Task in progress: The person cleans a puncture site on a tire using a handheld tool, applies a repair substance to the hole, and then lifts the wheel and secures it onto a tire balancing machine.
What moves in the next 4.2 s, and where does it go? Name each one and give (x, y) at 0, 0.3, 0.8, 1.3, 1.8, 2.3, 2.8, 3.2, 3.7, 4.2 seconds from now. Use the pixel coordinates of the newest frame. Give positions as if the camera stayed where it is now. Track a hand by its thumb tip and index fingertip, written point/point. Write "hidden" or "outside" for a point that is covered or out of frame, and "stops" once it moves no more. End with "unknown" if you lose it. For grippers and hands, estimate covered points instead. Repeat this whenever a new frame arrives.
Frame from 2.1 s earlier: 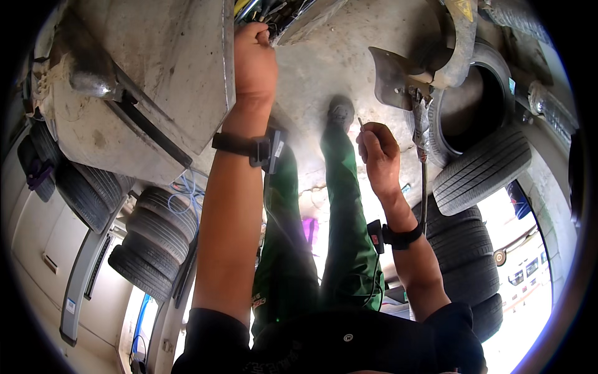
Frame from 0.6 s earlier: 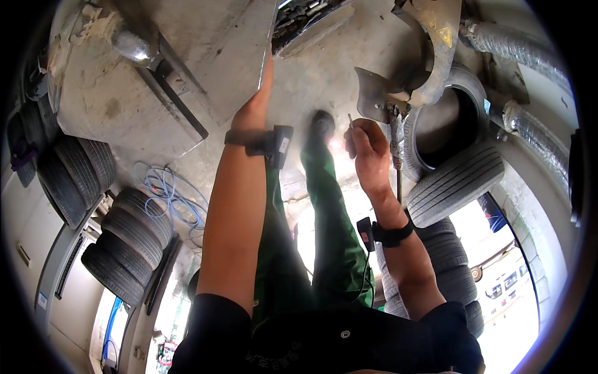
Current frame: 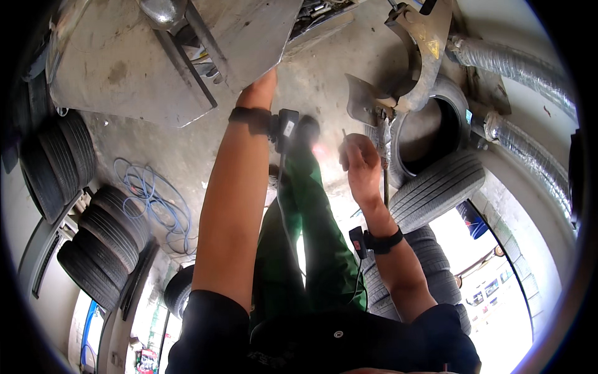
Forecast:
red-handled valve core tool: (346, 138) (346, 145) (226, 343) outside outside outside outside outside (211, 355) (202, 307)
left hand: (270, 33)/(260, 26) (271, 60)/(272, 62) (191, 337)/(183, 334) outside outside outside outside outside (215, 341)/(218, 337) (198, 293)/(204, 289)
right hand: (350, 145)/(344, 143) (351, 153)/(344, 149) (235, 347)/(221, 340) outside outside outside outside outside (211, 356)/(212, 354) (202, 308)/(203, 307)

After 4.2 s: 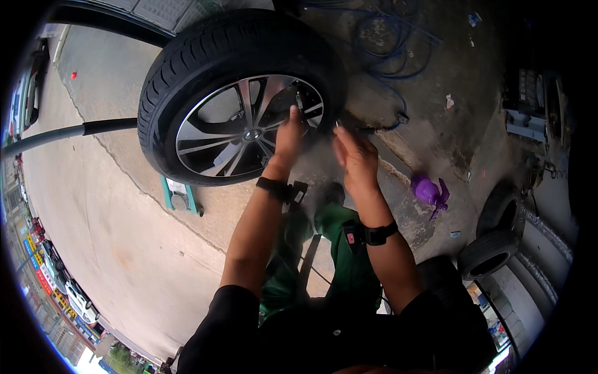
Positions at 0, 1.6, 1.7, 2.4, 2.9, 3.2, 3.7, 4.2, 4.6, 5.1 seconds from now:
red-handled valve core tool: (339, 129) (303, 97) (303, 98) (307, 102) (303, 108) (303, 107) (305, 104) (305, 102) (306, 103) (304, 96)
left hand: (291, 109)/(300, 122) (296, 141)/(300, 137) (296, 141)/(300, 137) (299, 102)/(304, 110) (306, 94)/(308, 104) (303, 92)/(308, 102) (302, 95)/(306, 105) (298, 76)/(304, 82) stops
right hand: (336, 131)/(332, 134) (302, 96)/(302, 100) (302, 96)/(303, 100) (314, 90)/(311, 91) (297, 121)/(316, 114) (306, 113)/(315, 108) (307, 110)/(303, 116) (307, 104)/(313, 108) (305, 100)/(309, 105) (306, 95)/(311, 102)

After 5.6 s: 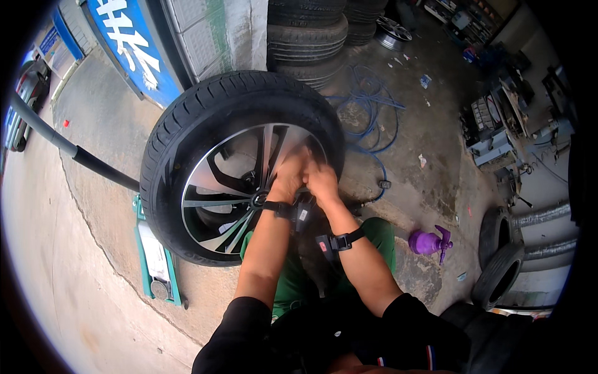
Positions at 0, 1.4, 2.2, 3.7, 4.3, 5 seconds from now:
right hand: (310, 161)/(308, 174) (306, 159)/(311, 169) (301, 158)/(305, 172) (308, 154)/(308, 170) (311, 153)/(310, 160) (305, 155)/(305, 167)

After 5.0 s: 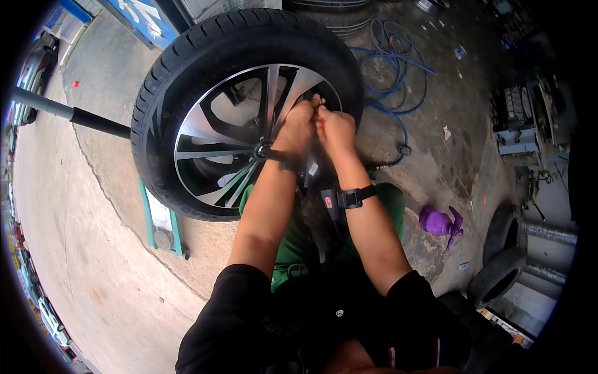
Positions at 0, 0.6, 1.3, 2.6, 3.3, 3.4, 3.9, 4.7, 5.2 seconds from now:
red-handled valve core tool: (320, 110) (325, 122) (325, 118) hidden hidden hidden hidden hidden hidden
tire inflator gauge with air hose: hidden hidden hidden (339, 182) (341, 170) (334, 175) (317, 188) (321, 182) (324, 187)
left hand: (317, 94)/(324, 101) (316, 93)/(323, 102) (322, 104)/(332, 113) (299, 145)/(293, 145) (262, 104)/(257, 95) (294, 116)/(276, 100) (310, 116)/(300, 124) (318, 110)/(321, 125) (323, 111)/(315, 125)
right hand: (322, 105)/(319, 118) (323, 104)/(319, 112) (323, 118)/(323, 127) (351, 190)/(337, 172) (341, 159)/(326, 161) (329, 162)/(317, 170) (312, 177)/(309, 181) (313, 172)/(315, 178) (314, 179)/(325, 181)

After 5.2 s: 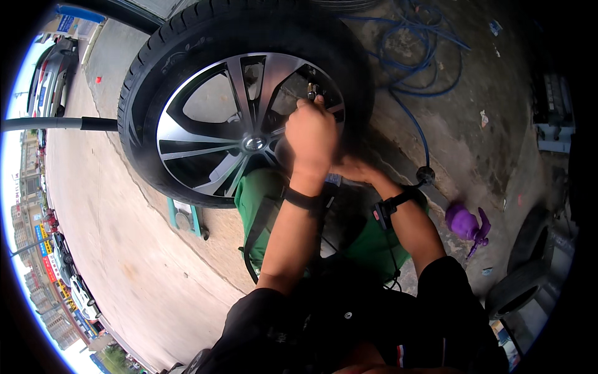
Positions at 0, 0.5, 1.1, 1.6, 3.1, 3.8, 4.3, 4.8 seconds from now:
right hand: (324, 167)/(341, 169) (335, 192)/(332, 179) (340, 193)/(347, 182) (342, 185)/(341, 172) stops

